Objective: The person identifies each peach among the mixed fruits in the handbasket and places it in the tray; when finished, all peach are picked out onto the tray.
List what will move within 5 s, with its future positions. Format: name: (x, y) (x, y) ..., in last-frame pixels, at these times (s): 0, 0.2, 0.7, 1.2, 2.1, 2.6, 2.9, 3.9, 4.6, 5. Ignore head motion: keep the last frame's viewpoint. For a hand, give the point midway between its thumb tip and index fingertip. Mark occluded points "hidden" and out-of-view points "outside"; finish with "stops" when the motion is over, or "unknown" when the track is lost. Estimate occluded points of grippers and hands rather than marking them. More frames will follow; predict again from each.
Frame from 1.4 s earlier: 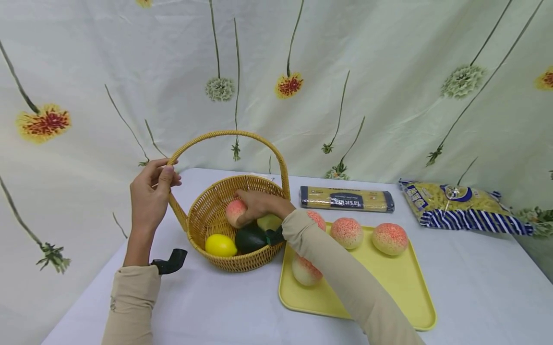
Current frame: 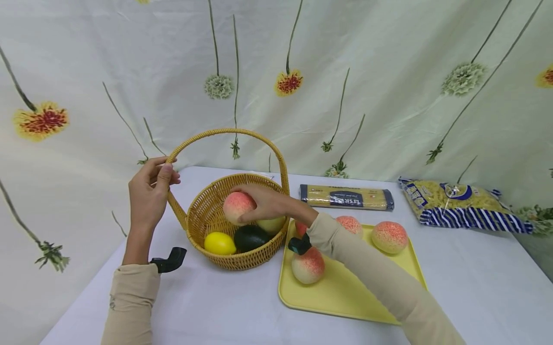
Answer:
pink and cream peach: (239, 208) (241, 210) (247, 209) (255, 221) (271, 228) (284, 229) (291, 234) (303, 239) (314, 242) (320, 241)
right hand: (225, 205) (226, 208) (233, 206) (240, 216) (258, 225) (270, 227) (277, 229) (286, 235) (297, 238) (304, 236)

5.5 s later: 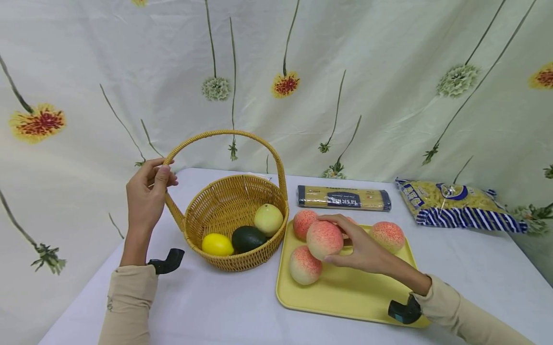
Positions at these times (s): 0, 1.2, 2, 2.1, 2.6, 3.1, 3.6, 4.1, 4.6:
pink and cream peach: (325, 241) (337, 250) (341, 254) (341, 255) (344, 258) (346, 262) (348, 266) stops
right hand: (309, 237) (321, 246) (325, 250) (325, 251) (329, 253) (332, 257) stops

